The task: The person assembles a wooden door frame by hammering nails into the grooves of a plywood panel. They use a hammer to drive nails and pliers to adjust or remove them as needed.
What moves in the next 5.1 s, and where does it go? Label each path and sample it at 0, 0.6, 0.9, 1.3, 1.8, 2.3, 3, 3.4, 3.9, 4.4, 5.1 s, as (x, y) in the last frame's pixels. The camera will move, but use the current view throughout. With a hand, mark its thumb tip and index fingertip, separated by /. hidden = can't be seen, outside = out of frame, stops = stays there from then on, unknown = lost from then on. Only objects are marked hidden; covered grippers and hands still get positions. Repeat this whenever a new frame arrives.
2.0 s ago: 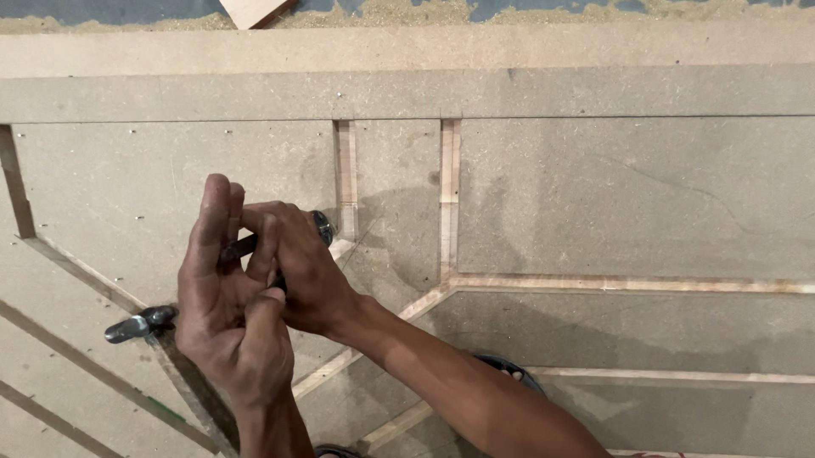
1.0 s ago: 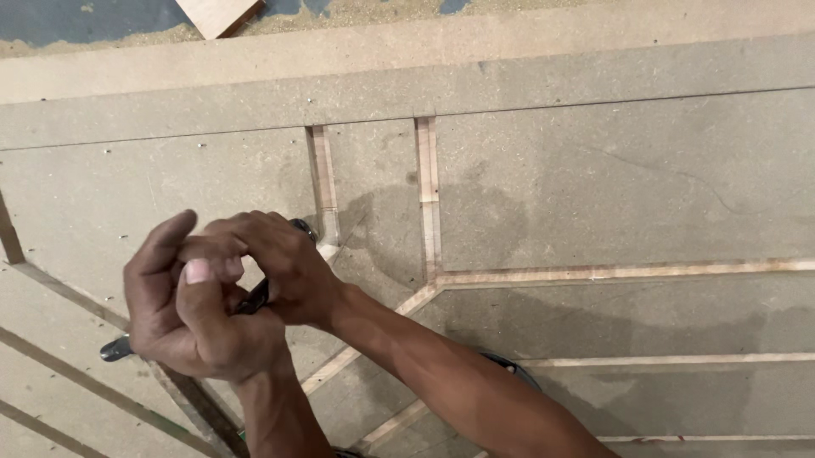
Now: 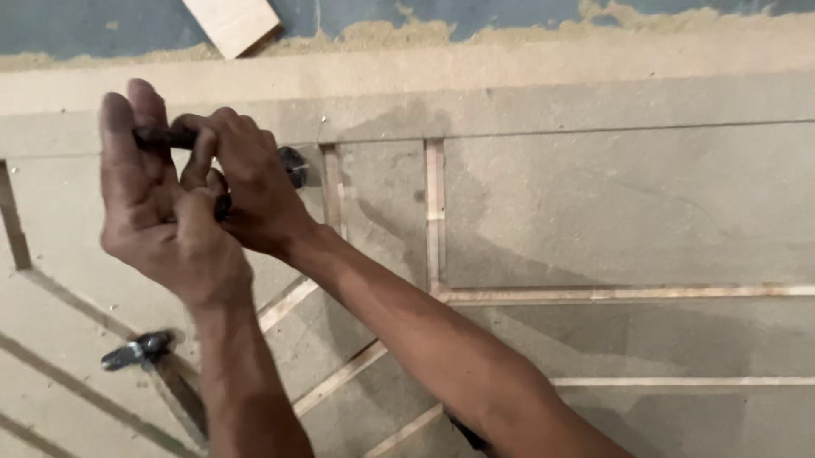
black metal pincers: (227, 169) (233, 156) (233, 156) (233, 160) (245, 163) (207, 246) (150, 370) (154, 374) (152, 380) (160, 336) (171, 274)
left hand: (184, 184)/(119, 113) (196, 153)/(174, 91) (196, 154)/(174, 89) (199, 149)/(173, 75) (151, 108)/(184, 105) (196, 205)/(182, 178) (142, 416)/(62, 366) (131, 411)/(55, 369) (108, 415)/(75, 374) (80, 381)/(128, 367) (181, 398)/(173, 397)
right hand: (182, 186)/(183, 132) (200, 166)/(205, 121) (190, 169)/(200, 122) (182, 166)/(200, 122) (193, 147)/(204, 132) (212, 191)/(203, 202) (116, 419)/(113, 382) (131, 410)/(116, 371) (134, 409)/(118, 366) (229, 322)/(235, 323) (156, 286)/(112, 229)

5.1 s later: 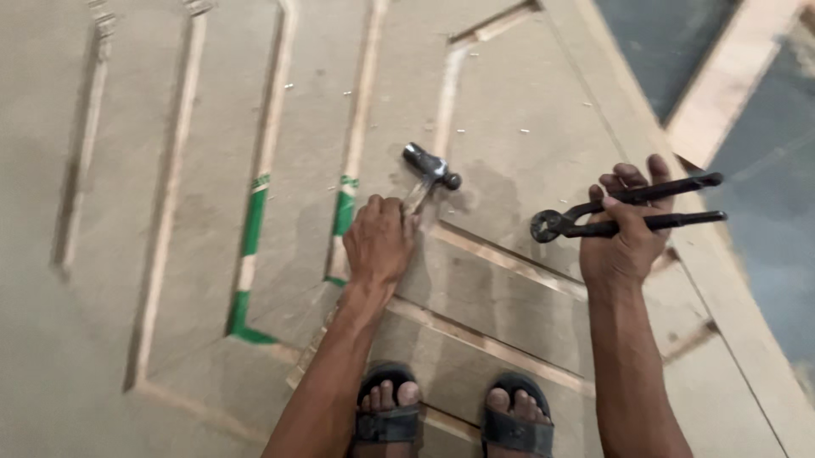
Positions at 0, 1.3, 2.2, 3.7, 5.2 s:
black metal pincers: (624, 212) (429, 194) (454, 193) (467, 186) (613, 172)
ball-peen hammer with wooden handle: (405, 219) (371, 226) stops
left hand: (404, 219)/(393, 208) (445, 178)/(441, 153) (448, 197)/(467, 146) (495, 169)/(498, 161) (606, 169)/(675, 121)
right hand: (607, 204)/(654, 164) (383, 200)/(407, 174) (406, 194)/(456, 162) (447, 177)/(449, 181) (566, 149)/(606, 143)

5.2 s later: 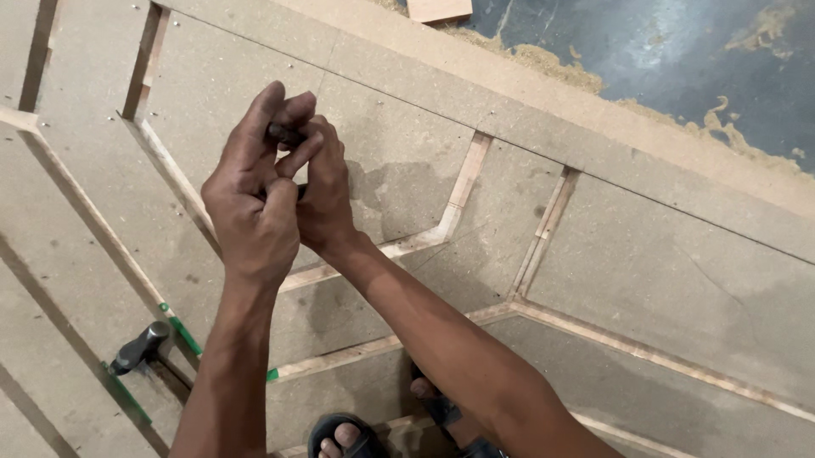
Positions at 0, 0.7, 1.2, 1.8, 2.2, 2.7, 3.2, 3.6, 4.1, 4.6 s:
black metal pincers: (301, 160) (302, 145) (303, 134) (338, 37) (341, 38) (341, 25) (398, 39) (371, 90) (276, 101) (150, 117)
left hand: (278, 174)/(271, 89) (288, 132)/(303, 125) (302, 106)/(310, 85) (333, 63)/outside (339, 61)/outside (334, 48)/outside (394, 12)/outside outside (252, 96)/(225, 43) (138, 134)/(73, 37)
right hand: (253, 168)/(278, 132) (279, 161)/(287, 156) (287, 124)/(292, 116) (303, 55)/(339, 6) (306, 53)/(346, 11) (311, 47)/(333, 21) (359, 54)/(358, 30) (385, 45)/(381, 25) (274, 115)/(257, 96) (131, 143)/(139, 93)

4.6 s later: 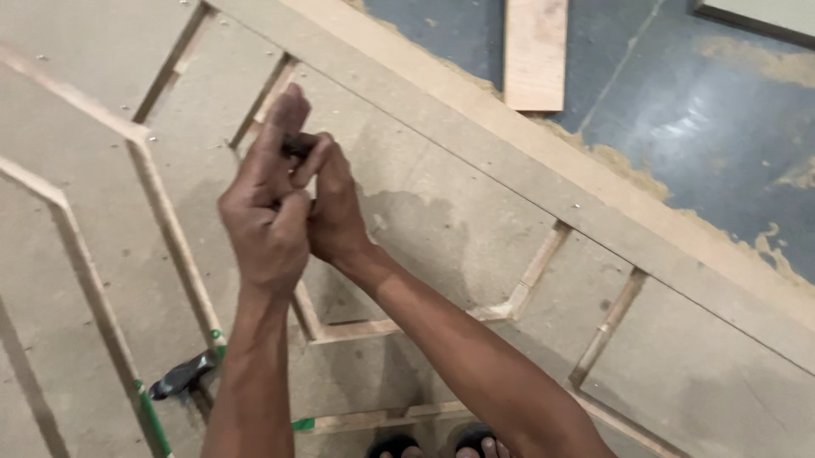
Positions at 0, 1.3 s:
black metal pincers: (303, 172) (320, 209)
left hand: (293, 189)/(283, 106) (296, 151)/(303, 130)

